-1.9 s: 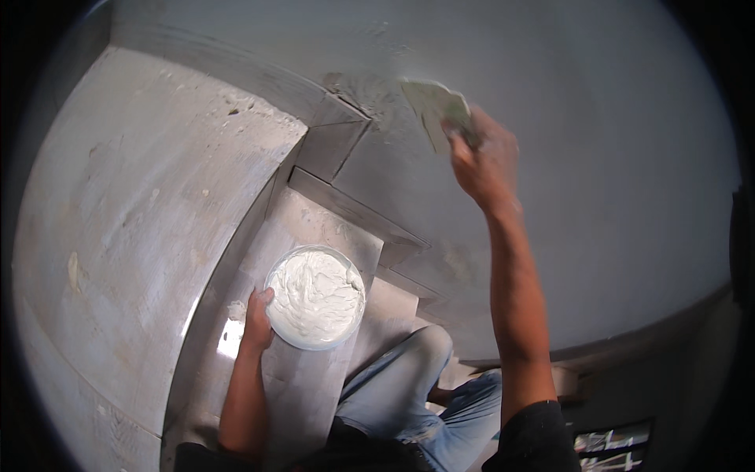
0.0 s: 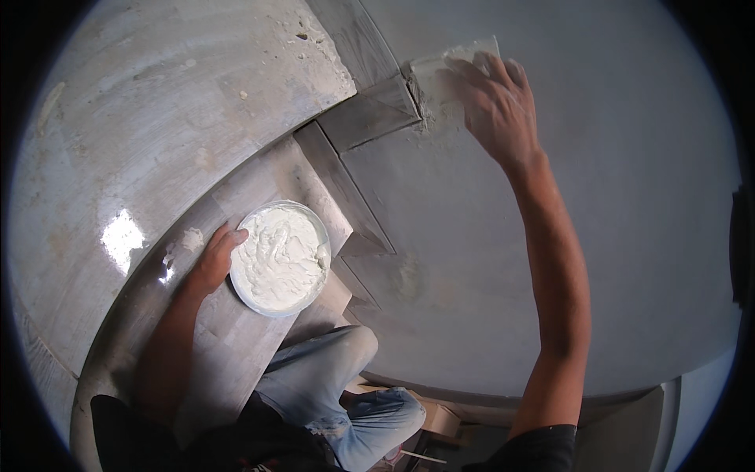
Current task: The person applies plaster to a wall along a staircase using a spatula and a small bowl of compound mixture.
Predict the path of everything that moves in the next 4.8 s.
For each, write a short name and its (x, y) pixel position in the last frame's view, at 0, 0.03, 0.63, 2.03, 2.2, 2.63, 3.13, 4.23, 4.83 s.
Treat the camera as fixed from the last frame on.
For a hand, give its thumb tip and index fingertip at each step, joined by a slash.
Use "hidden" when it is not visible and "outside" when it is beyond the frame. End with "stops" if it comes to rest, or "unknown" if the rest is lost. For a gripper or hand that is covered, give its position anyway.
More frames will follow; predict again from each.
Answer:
plaster-covered green spatula: (454, 76) (453, 72) (512, 122) (445, 190) (421, 218) (350, 262) (337, 262) (464, 96) (455, 86)
left hand: (238, 233)/(246, 228) (238, 233)/(245, 228) (234, 232)/(244, 225) (231, 227)/(251, 226) (233, 229)/(252, 227) (240, 234)/(252, 217) (241, 236)/(252, 214) (248, 237)/(258, 227) (249, 239)/(258, 220)
right hand: (469, 92)/(450, 73) (468, 90)/(450, 72) (515, 151)/(508, 131) (451, 217)/(449, 197) (434, 241)/(428, 229) (363, 272)/(361, 262) (345, 268)/(348, 267) (477, 122)/(457, 101) (467, 117)/(446, 95)

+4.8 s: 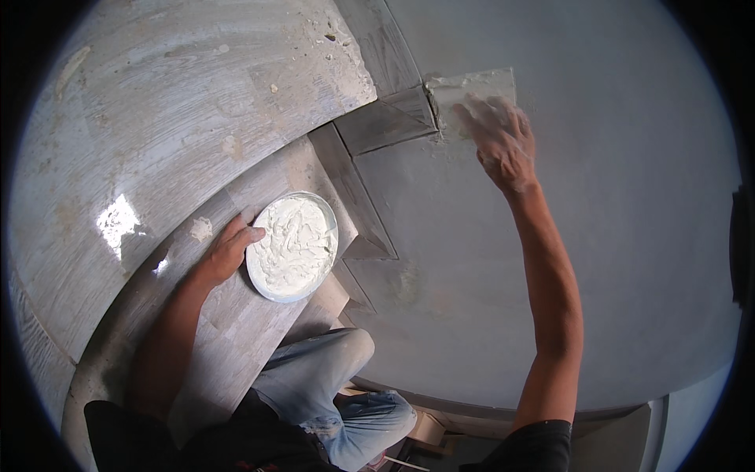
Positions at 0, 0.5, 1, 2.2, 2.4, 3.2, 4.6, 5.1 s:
plaster-covered green spatula: (472, 100) (484, 102) (472, 77) (474, 85) (486, 113) (459, 117) (463, 124) (469, 128)
right hand: (480, 130)/(463, 108) (495, 134)/(478, 110) (484, 101)/(465, 85) (485, 119)/(472, 98) (486, 150)/(476, 127) (481, 127)/(480, 123) (483, 134)/(482, 127) (484, 140)/(484, 127)

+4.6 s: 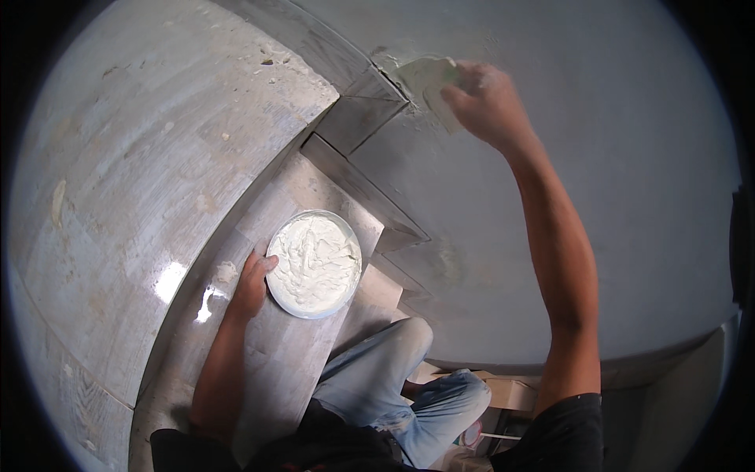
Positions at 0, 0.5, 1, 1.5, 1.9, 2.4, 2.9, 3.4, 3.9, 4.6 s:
plaster-covered green spatula: (429, 86) (439, 88) (434, 85) (423, 86) (419, 73) (425, 55) (453, 51) (439, 80) (398, 47) (409, 48)
right hand: (453, 88)/(453, 80) (458, 94)/(455, 79) (456, 95)/(454, 80) (446, 93)/(446, 81) (445, 83)/(443, 68) (448, 70)/(444, 57) (477, 60)/(479, 51) (464, 69)/(460, 62) (438, 42)/(415, 36) (431, 54)/(407, 44)

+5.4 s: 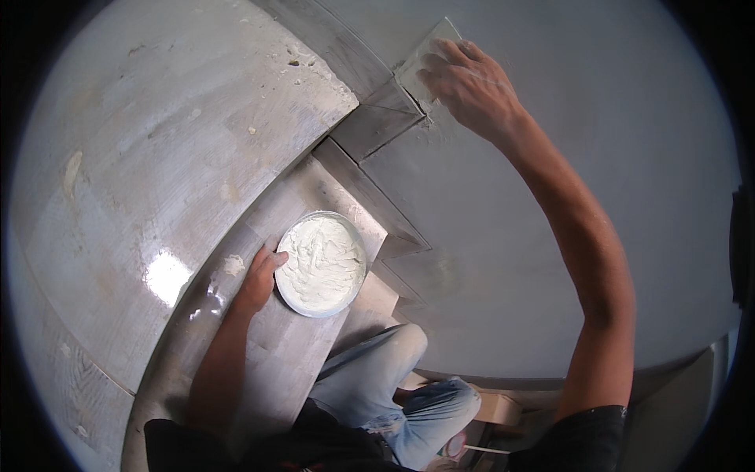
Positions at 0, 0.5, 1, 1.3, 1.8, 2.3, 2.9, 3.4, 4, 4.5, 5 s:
light blue bowl of white plaster: (320, 263) (316, 263) (315, 262) (318, 263) (316, 262) (313, 264) (295, 247) (304, 249) (308, 254) (308, 254) (303, 251)
plaster-covered green spatula: (427, 64) (430, 55) (482, 86) (465, 77) (436, 65) (508, 166) (531, 330) (471, 214) (455, 148) (453, 149) (449, 141)
left hand: (281, 254)/(289, 240) (276, 254)/(284, 238) (275, 254)/(285, 235) (278, 254)/(289, 238) (275, 252)/(285, 236) (273, 251)/(282, 236) (258, 242)/(255, 235) (266, 246)/(264, 235) (271, 250)/(271, 231) (270, 251)/(270, 233) (264, 249)/(258, 230)
right hand: (438, 82)/(436, 77) (435, 75)/(436, 71) (481, 109)/(484, 106) (467, 110)/(473, 110) (447, 83)/(452, 79) (509, 188)/(506, 182) (537, 344)/(534, 332) (482, 233)/(480, 225) (469, 159)/(471, 157) (467, 168)/(466, 164) (462, 162)/(463, 159)

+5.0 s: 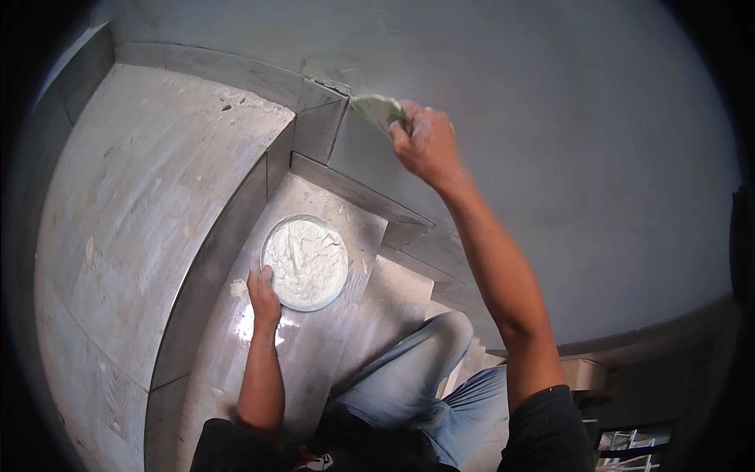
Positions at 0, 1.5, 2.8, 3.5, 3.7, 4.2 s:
light blue bowl of white plaster: (304, 262) (258, 258) hidden hidden hidden hidden
plaster-covered green spatula: (377, 112) (545, 312) hidden hidden hidden hidden
left hand: (266, 269)/(261, 254) (238, 297)/(247, 300) unknown
right hand: (400, 126)/(402, 123) (554, 310)/(550, 305) unknown

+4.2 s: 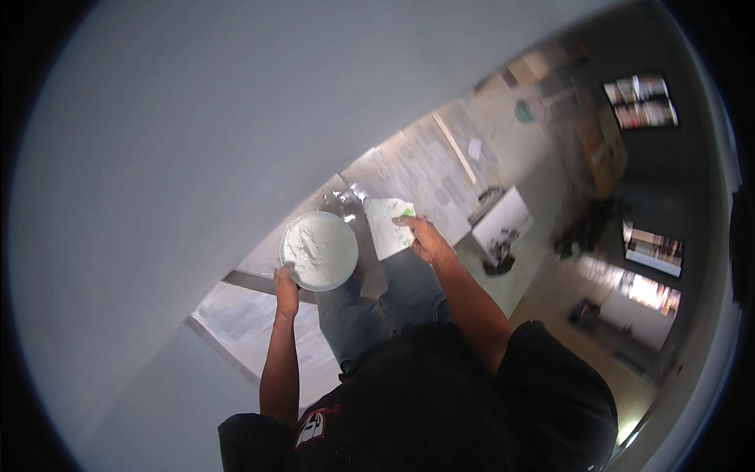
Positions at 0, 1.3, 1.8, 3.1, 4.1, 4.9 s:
light blue bowl of white plaster: (319, 250) (323, 229) (313, 219) (295, 217) (288, 220) (292, 223)
plaster-covered green spatula: (389, 225) (336, 188) (337, 173) (335, 175) (339, 167) (337, 174)
left hand: (290, 270)/(297, 267) (305, 207)/(309, 203) (298, 196)/(300, 187) (289, 197)/(282, 186) (280, 199)/(273, 188) (281, 202)/(274, 193)
right hand: (400, 225)/(395, 219) (337, 192)/(334, 194) (334, 179)/(333, 179) (333, 177)/(330, 180) (336, 171)/(336, 171) (338, 179)/(336, 179)

